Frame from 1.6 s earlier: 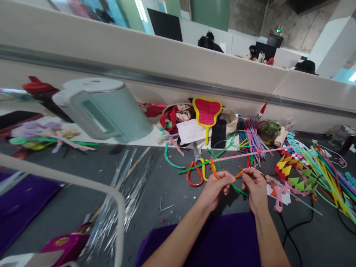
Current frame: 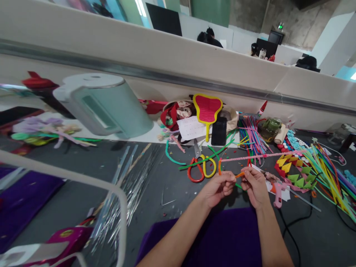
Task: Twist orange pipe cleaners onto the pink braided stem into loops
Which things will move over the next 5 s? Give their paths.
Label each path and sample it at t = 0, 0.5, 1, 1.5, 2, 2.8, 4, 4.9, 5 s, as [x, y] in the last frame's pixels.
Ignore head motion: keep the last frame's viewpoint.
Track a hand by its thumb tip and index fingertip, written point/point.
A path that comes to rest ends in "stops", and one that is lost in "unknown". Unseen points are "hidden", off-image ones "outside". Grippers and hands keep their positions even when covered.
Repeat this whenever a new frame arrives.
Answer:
pink braided stem with orange loops: [250, 157] [255, 158] [258, 159] [260, 162] [261, 164] [262, 162] [258, 158] [247, 159] [247, 160]
left hand: [235, 179]/[229, 183] [236, 182]/[232, 184] [236, 183]/[233, 185] [236, 183]/[233, 185] [235, 184]/[232, 185] [235, 184]/[231, 185] [236, 182]/[230, 185] [239, 178]/[238, 185] [239, 179]/[240, 186]
right hand: [245, 172]/[243, 171] [244, 174]/[242, 176] [244, 175]/[242, 177] [244, 177]/[242, 179] [245, 178]/[242, 179] [245, 177]/[242, 180] [245, 177]/[243, 178] [248, 172]/[247, 174] [248, 172]/[247, 174]

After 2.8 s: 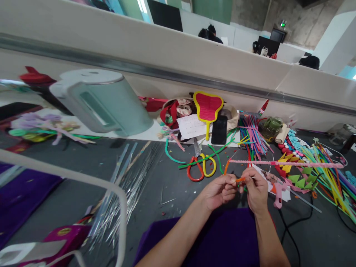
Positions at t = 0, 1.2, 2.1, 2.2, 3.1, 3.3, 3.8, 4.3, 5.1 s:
pink braided stem with orange loops: [263, 162] [259, 157] [248, 159] [248, 160] [252, 187] [251, 187] [244, 157] [245, 163] [248, 163]
left hand: [235, 184]/[231, 185] [237, 182]/[230, 185] [240, 178]/[238, 185] [239, 179]/[240, 186] [236, 181]/[239, 181] [237, 181]/[240, 184] [240, 177]/[234, 183] [238, 178]/[236, 183] [238, 178]/[235, 186]
right hand: [245, 177]/[242, 180] [245, 178]/[243, 178] [249, 172]/[247, 174] [249, 172]/[247, 174] [244, 172]/[244, 172] stops

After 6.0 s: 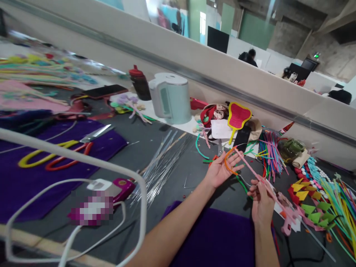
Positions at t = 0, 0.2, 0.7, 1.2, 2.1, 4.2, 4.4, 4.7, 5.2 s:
pink braided stem with orange loops: [253, 172] [243, 184] [232, 196] [234, 198] [246, 207] [229, 168] [232, 170] [243, 178] [241, 160]
left hand: [227, 153]/[237, 150] [226, 155]/[234, 149] [225, 152]/[240, 154] [223, 153]/[241, 155] [250, 199]/[253, 195] [227, 179]/[229, 180] [231, 182]/[232, 185] [237, 189]/[235, 197] [219, 175]/[227, 174]
right hand: [260, 183]/[260, 177] [245, 189]/[243, 181] [249, 182]/[245, 183] [254, 183]/[258, 176] [264, 169]/[262, 169] unknown

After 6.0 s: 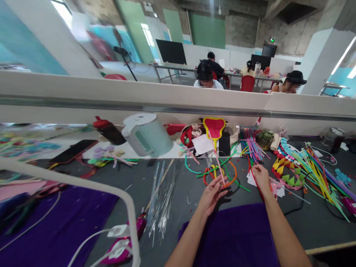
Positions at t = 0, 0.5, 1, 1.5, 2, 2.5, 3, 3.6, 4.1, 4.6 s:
pink braided stem with orange loops: [220, 172] [216, 172] [213, 169] [213, 169] [215, 171] stops
yellow pipe cleaner: [244, 151] [244, 151] [244, 151] [260, 146] [259, 147] [230, 160] stops
red pipe cleaner: [255, 180] [255, 180] [255, 180] [255, 180] [255, 180] [255, 180] [255, 180] [252, 170] [255, 175] [251, 175]
right hand: [253, 168]/[252, 169] [248, 165]/[248, 167] [240, 151]/[242, 149] [262, 149]/[259, 150] [258, 151]/[255, 151] [250, 164]/[247, 162] [252, 166]/[251, 171] [253, 176]/[252, 177] [258, 160]/[258, 164] [259, 161]/[259, 164]

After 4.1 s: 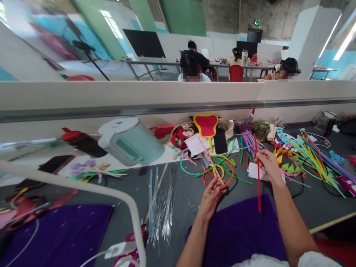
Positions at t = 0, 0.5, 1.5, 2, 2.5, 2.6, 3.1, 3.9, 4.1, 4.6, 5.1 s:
red pipe cleaner: [258, 173] [253, 171] [233, 155] stops
right hand: [257, 153]/[257, 157] [258, 154]/[258, 156] [257, 140]/[258, 138] [241, 152]/[241, 151] unknown

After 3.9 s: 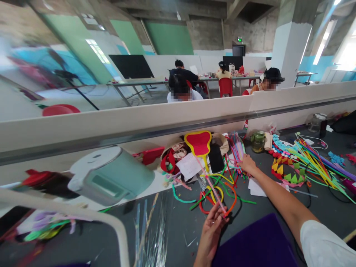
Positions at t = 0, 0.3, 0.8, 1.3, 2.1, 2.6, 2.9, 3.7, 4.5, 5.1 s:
straight orange pipe cleaner: hidden hidden hidden hidden hidden hidden hidden [242, 158] [243, 158] [261, 164]
right hand: [238, 163]/[243, 157] [248, 159]/[250, 155] [256, 157]/[256, 156] [253, 163]/[253, 159] [248, 168]/[246, 167] [247, 167]/[245, 166] [254, 163]/[251, 165] [248, 171]/[249, 172] [249, 170]/[249, 171] [280, 166]/[281, 168]

